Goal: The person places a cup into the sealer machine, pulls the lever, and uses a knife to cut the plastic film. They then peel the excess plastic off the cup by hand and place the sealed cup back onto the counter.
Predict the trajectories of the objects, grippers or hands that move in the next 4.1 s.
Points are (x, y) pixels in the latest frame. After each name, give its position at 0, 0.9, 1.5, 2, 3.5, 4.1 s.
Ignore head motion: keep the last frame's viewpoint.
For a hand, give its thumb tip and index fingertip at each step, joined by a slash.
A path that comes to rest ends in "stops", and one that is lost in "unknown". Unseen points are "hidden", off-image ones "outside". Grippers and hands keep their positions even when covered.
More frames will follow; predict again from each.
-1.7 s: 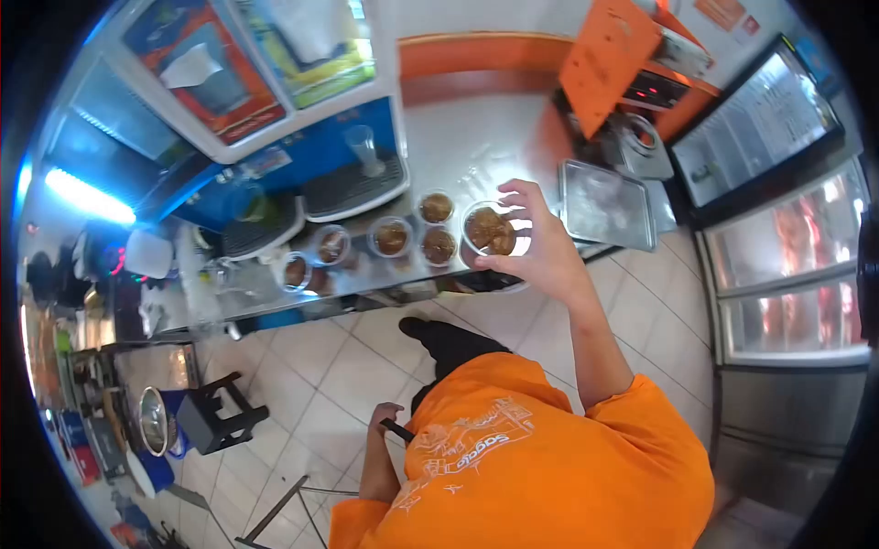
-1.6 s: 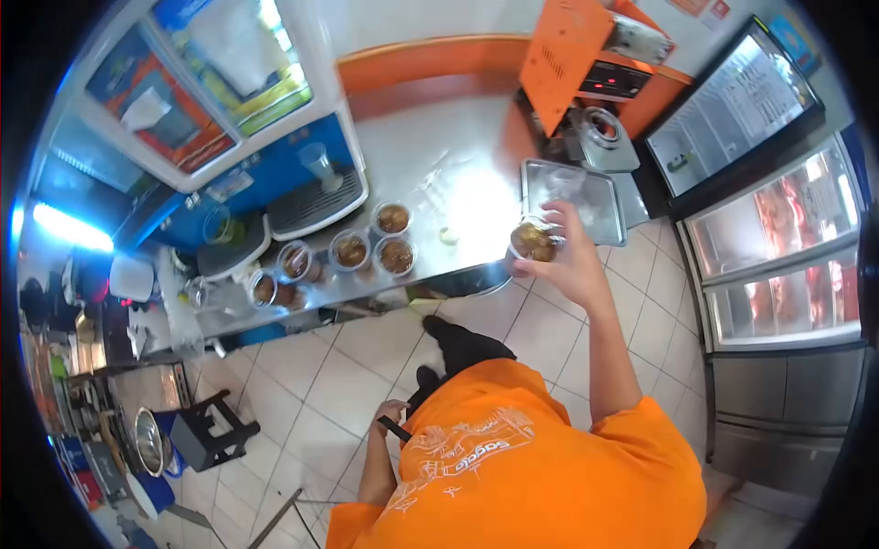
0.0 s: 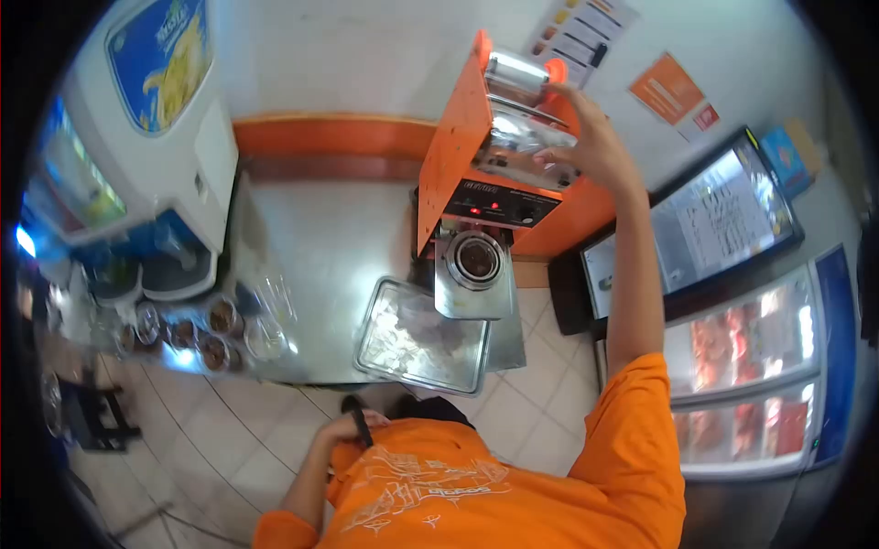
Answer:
left hand: (383, 418)/(387, 423) (452, 415)/(459, 412) (445, 418)/(453, 414) (448, 411)/(454, 407) (434, 415)/(443, 411) (401, 433)/(404, 430)
right hand: (544, 152)/(554, 95) (527, 157)/(511, 106) (522, 164)/(510, 111) (522, 181)/(527, 130) (514, 161)/(530, 114) (484, 344)/(486, 349)

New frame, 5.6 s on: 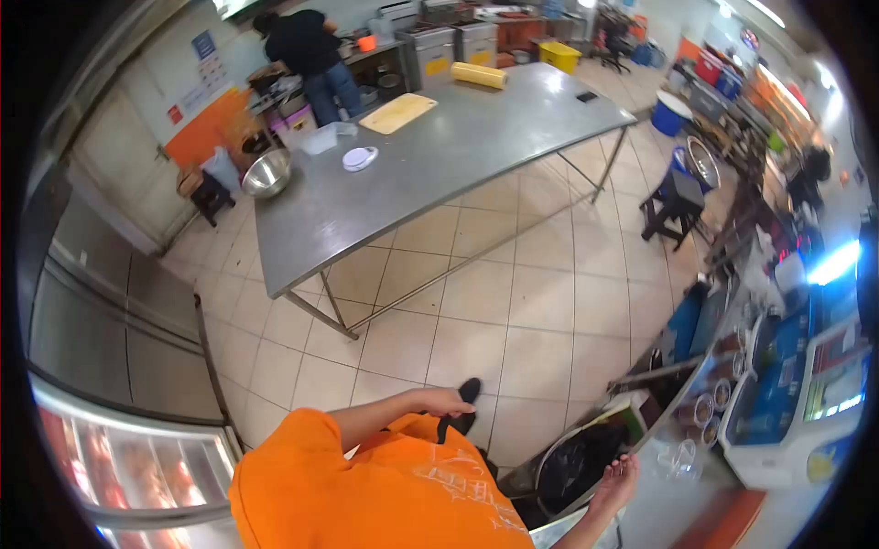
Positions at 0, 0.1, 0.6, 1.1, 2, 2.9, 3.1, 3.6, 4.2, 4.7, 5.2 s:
left hand: (478, 409)/(449, 414) (458, 399)/(434, 407) (364, 306)/(348, 321) (345, 330)/(343, 352) (231, 328)/(234, 339) (222, 206)/(223, 210) (242, 166)/(243, 168) (288, 117)/(289, 120) (316, 120)/(315, 125) (351, 104)/(352, 109) (368, 84)/(368, 89)
right hand: (630, 462)/(629, 456) (612, 423)/(612, 417) (422, 292)/(418, 290) (386, 258)/(383, 259) (247, 294)/(248, 297) (241, 173)/(242, 173) (267, 143)/(268, 142) (299, 94)/(300, 94) (368, 45)/(369, 46) (357, 28)/(356, 32) (356, 34)/(355, 37)

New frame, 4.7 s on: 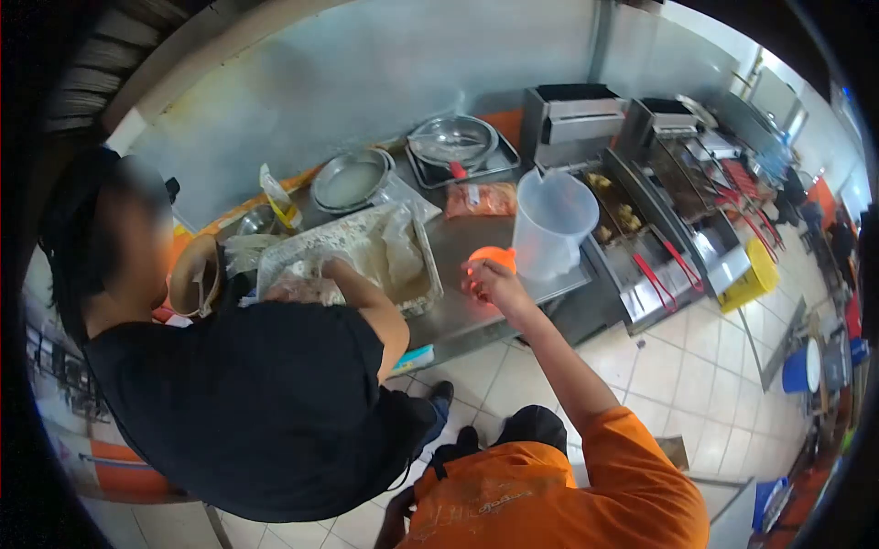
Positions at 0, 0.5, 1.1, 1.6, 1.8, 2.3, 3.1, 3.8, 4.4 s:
red-handled kitchen knife: (445, 156) (447, 155) (497, 190) outside outside outside outside hidden hidden
left hand: (425, 501)/(424, 500) (471, 474)/(469, 476) (518, 497)/(513, 496) (499, 522)/(500, 521) outside outside outside unknown
right hand: (473, 262)/(464, 267) (453, 166)/(448, 178) (501, 274)/(492, 268) outside outside outside outside unknown

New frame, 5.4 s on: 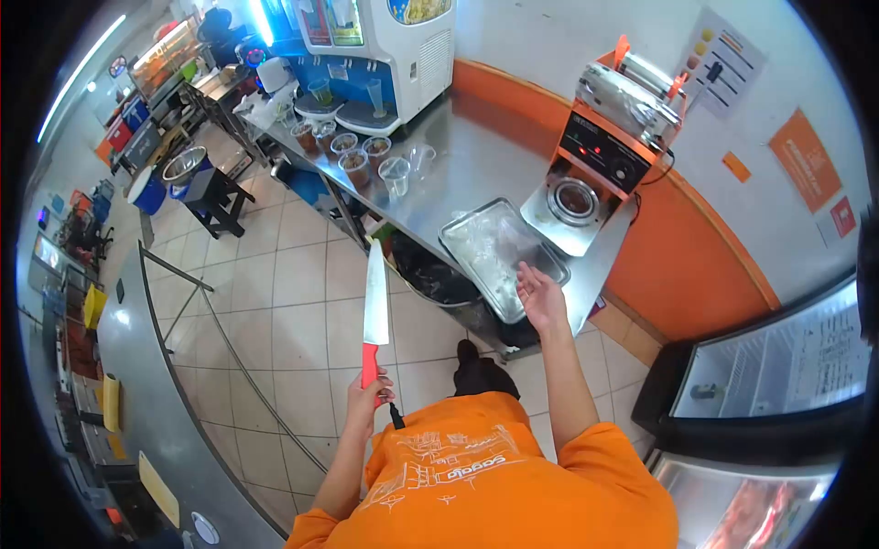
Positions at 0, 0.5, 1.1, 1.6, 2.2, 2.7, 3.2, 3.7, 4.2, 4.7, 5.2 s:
red-handled kitchen knife: (375, 318) (426, 246) (444, 260) (493, 237) (521, 228) (521, 224) (524, 220) (529, 215) (525, 212) stops
sealer's sliding metal cup holder: (567, 213) (579, 193) (574, 189) (581, 192) stops
left hand: (383, 382)/(382, 373) (422, 303)/(421, 298) (412, 307)/(416, 302) (487, 269)/(487, 279) (533, 254)/(536, 262) (533, 252)/(532, 255) (537, 247)/(535, 249) (543, 247)/(543, 247) (539, 244)/(539, 247) (533, 238)/(533, 241) (532, 238)/(530, 241)
right hand: (536, 274)/(529, 266) (571, 215)/(566, 206) (576, 204)/(573, 196) (632, 76)/(640, 62) (643, 84)/(656, 62) (643, 83)/(660, 58) unknown

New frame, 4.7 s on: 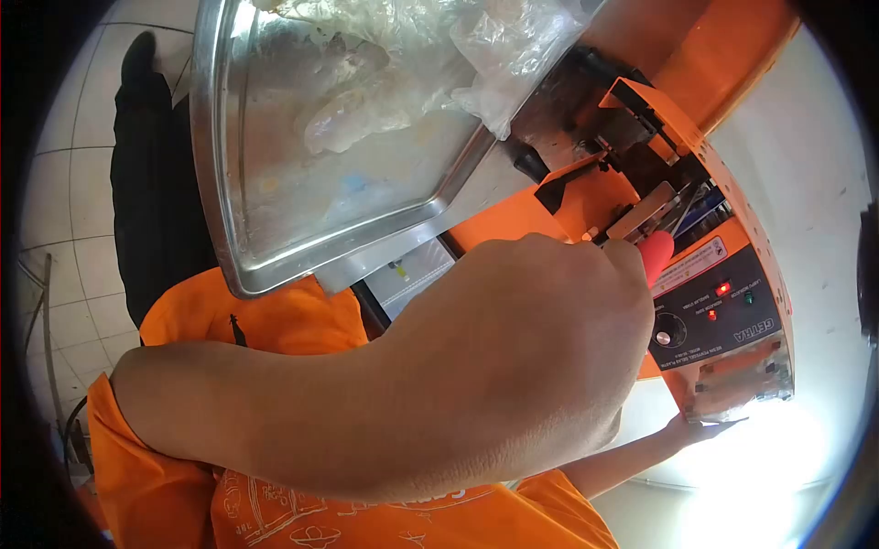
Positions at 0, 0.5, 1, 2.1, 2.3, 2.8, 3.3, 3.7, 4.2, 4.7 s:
red-handled kitchen knife: (669, 235) (668, 231) (678, 229) (663, 246) (661, 245) (660, 250) (664, 248) (676, 276) (703, 292) (696, 281)
sealer lever with black grip: (730, 390) (730, 390) (730, 390) (730, 390) (730, 390) (730, 390) (730, 390) (730, 390) (730, 390) (708, 351)
left hand: (583, 343)/(566, 313) (584, 342)/(568, 315) (600, 343)/(595, 317) (579, 348)/(569, 313) (578, 344)/(565, 305) (577, 350)/(569, 305) (576, 349)/(572, 302) (606, 348)/(618, 290) (641, 356)/(634, 325) (637, 337)/(621, 313)

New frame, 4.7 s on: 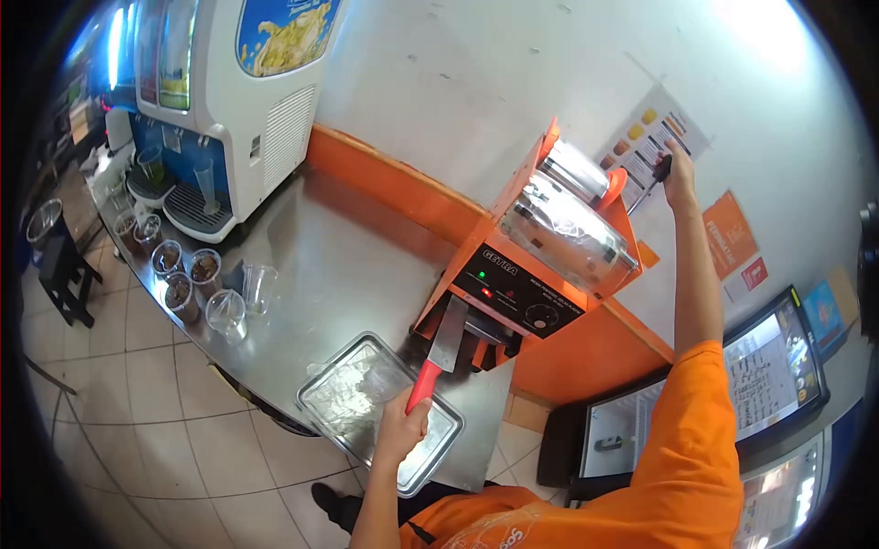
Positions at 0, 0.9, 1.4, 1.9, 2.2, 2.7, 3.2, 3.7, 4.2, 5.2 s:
red-handled kitchen knife: (439, 351) (442, 354) (445, 357) (450, 356) (447, 357) (446, 355) (444, 355) (438, 357) (392, 377) (403, 371)
sealer lever with black grip: (655, 178) (675, 238) (670, 246) (667, 246) (666, 246) (667, 245) (668, 232) (672, 221) (724, 174) (722, 183)
left hand: (429, 399)/(433, 397) (430, 398)/(435, 395) (435, 398)/(437, 389) (439, 395)/(441, 385) (438, 393)/(437, 386) (434, 392)/(435, 385) (434, 390)/(432, 384) (426, 391)/(428, 388) (398, 405)/(396, 379) (418, 405)/(412, 376)
right hand: (672, 137)/(663, 141) (731, 198)/(706, 213) (735, 212)/(704, 223) (735, 216)/(701, 224) (733, 214)/(701, 220) (735, 214)/(705, 225) (727, 194)/(706, 209) (726, 182)/(708, 186) (742, 146)/(740, 161) (741, 153)/(740, 169)

